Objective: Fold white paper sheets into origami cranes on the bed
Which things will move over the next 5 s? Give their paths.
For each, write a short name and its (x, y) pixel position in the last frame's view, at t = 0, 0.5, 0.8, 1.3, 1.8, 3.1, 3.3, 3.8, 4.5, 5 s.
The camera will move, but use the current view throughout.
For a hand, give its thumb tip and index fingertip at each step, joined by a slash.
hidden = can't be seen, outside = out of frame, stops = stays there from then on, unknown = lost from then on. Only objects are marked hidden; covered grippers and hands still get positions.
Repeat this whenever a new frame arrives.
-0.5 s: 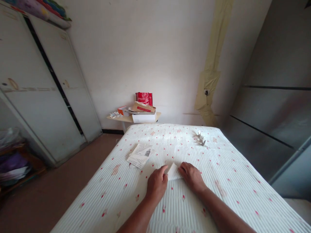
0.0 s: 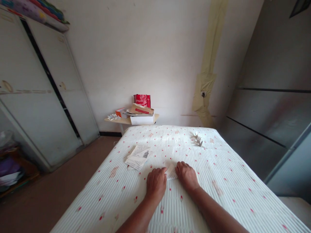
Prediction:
left hand: (163, 175)/(167, 171) (164, 175)/(166, 171) (164, 174)/(167, 173) (164, 177)/(168, 177) (166, 178)/(168, 177) (167, 177)/(167, 175) (171, 178)/(167, 174) (161, 179)/(162, 175) (158, 181)/(161, 176) (162, 181)/(163, 177)
right hand: (178, 167)/(179, 170) (178, 167)/(178, 169) (178, 168)/(179, 169) (177, 172)/(177, 170) (172, 178)/(176, 172) (184, 176)/(180, 176) (184, 177)/(179, 177) (184, 178)/(180, 177) (191, 176)/(186, 172) (187, 179)/(181, 171)

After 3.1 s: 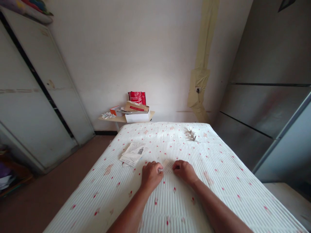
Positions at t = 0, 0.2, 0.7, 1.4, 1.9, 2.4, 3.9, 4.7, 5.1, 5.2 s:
left hand: (161, 172)/(162, 170) (165, 172)/(162, 169) (156, 174)/(156, 170) (152, 175)/(155, 171) (156, 176)/(158, 171) (159, 176)/(161, 177) (168, 175)/(169, 178) (161, 166)/(164, 162) stops
right hand: (178, 170)/(174, 170) (177, 171)/(173, 171) (178, 171)/(174, 171) (185, 169)/(180, 166) (180, 172)/(175, 165) (180, 170)/(176, 168) (174, 173)/(173, 174) (174, 161)/(176, 164) stops

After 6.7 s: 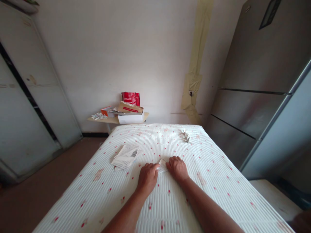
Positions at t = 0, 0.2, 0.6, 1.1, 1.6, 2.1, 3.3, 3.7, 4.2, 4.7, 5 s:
left hand: (156, 171)/(160, 166) (155, 171)/(160, 166) (155, 170)/(160, 166) (156, 171)/(160, 167) (157, 170)/(159, 166) (156, 170)/(159, 166) (159, 171)/(165, 170) (159, 171)/(165, 169) (158, 173)/(166, 168) (159, 173)/(166, 169) (155, 172)/(161, 168)
right hand: (169, 162)/(171, 165) (169, 162)/(170, 165) (169, 162)/(170, 165) (169, 162)/(171, 165) (169, 162)/(170, 164) (169, 161)/(170, 163) (167, 166)/(170, 161) (167, 169)/(169, 161) (176, 167)/(173, 158) (179, 160)/(175, 157) (171, 168)/(167, 169)

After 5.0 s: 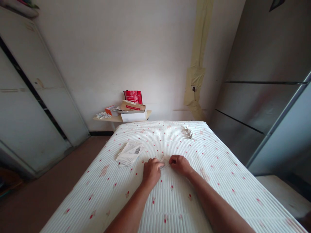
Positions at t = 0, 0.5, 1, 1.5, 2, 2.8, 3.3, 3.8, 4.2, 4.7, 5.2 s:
left hand: (157, 168)/(164, 164) (156, 166)/(157, 163) (162, 168)/(158, 164) (157, 169)/(156, 167) (152, 171)/(153, 168) (159, 168)/(155, 166) (155, 169)/(155, 166) (155, 170)/(157, 167) (155, 171)/(157, 167) (158, 172)/(162, 160) (159, 172)/(164, 164)
right hand: (174, 164)/(170, 165) (174, 165)/(170, 165) (174, 164)/(170, 165) (174, 164)/(170, 165) (174, 165)/(170, 165) (169, 165)/(170, 164) (181, 163)/(176, 162) (175, 166)/(172, 159) (176, 164)/(171, 158) (176, 164)/(172, 165) (176, 162)/(174, 165)

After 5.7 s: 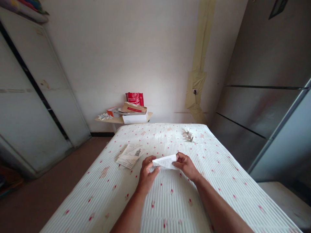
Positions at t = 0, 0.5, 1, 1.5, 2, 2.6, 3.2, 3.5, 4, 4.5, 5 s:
white printed paper sheet: (165, 162) (164, 168) (165, 172) (166, 172) (165, 172) (164, 172) (164, 172) (164, 171) (165, 169) (163, 164) (164, 163)
left hand: (159, 166)/(159, 163) (159, 165)/(152, 154) (155, 170)/(159, 165) (161, 177)/(165, 171) (160, 177)/(164, 170) (160, 180)/(163, 169) (157, 188)/(164, 175) (159, 186)/(164, 176) (156, 170)/(159, 174) (155, 165)/(156, 158) (156, 164)/(157, 160)
right hand: (173, 164)/(177, 163) (169, 164)/(169, 154) (173, 167)/(169, 163) (173, 167)/(171, 163) (169, 164)/(170, 161) (169, 178)/(166, 180) (179, 187)/(168, 173) (177, 187)/(166, 174) (173, 171)/(169, 170) (171, 162)/(172, 164) (172, 161)/(172, 163)

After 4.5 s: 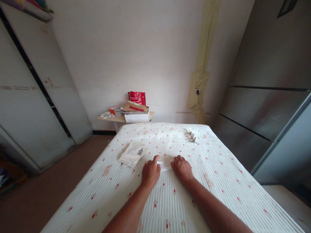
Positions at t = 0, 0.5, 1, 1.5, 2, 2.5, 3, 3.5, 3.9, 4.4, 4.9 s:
left hand: (158, 164)/(158, 157) (159, 164)/(159, 159) (158, 163)/(159, 160) (158, 162)/(159, 163) (158, 167)/(159, 166) (160, 169)/(159, 166) (160, 169)/(159, 166) (160, 169)/(159, 166) (162, 169)/(159, 165) (161, 170)/(158, 162) (153, 171)/(157, 162)
right hand: (174, 162)/(174, 164) (174, 161)/(174, 163) (175, 161)/(175, 162) (172, 161)/(172, 162) (175, 163)/(173, 162) (166, 169)/(169, 159) (174, 168)/(173, 157) (180, 162)/(176, 155) (170, 167)/(168, 168) stops

